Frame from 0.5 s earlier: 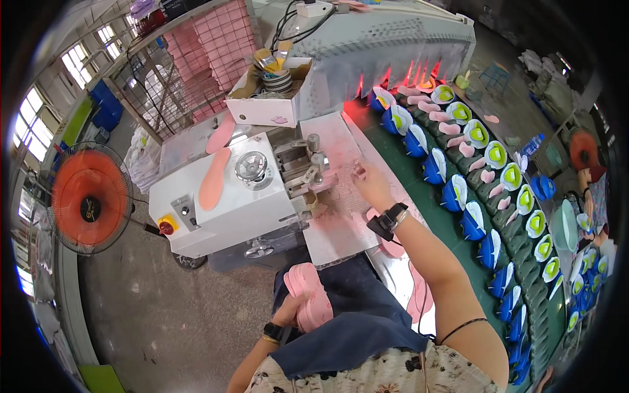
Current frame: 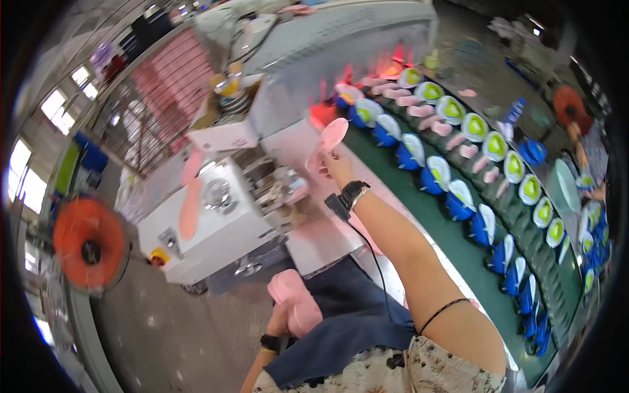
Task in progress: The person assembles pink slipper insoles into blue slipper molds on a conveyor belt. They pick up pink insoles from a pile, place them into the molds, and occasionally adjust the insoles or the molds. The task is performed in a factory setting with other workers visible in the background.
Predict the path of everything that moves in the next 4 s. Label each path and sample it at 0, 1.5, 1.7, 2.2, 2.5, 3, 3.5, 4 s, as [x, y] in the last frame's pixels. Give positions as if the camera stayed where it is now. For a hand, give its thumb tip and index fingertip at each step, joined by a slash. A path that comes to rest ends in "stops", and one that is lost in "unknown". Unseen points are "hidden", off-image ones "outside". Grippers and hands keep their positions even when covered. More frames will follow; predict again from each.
stack of pink insoles: [296, 302] [302, 302] [301, 308] [304, 310] [298, 309] [309, 303] [313, 294] [303, 314]
pink insole: [329, 141] [508, 194] stops
pink insole: hidden [321, 246] [307, 214] [302, 202] [323, 147] [518, 218] [516, 209] [516, 209]
left hand: [291, 298]/[298, 292] [303, 296]/[309, 286] [302, 302]/[310, 293] [302, 308]/[310, 299] [298, 309]/[300, 298] [308, 297]/[314, 293] [312, 292]/[313, 284] [298, 309]/[306, 300]
right hand: [320, 154]/[321, 159] [322, 243]/[323, 236] [309, 201]/[316, 188] [323, 184]/[331, 173] [321, 159]/[322, 165] [506, 224]/[508, 223] [353, 266]/[353, 263] [321, 205]/[330, 198]

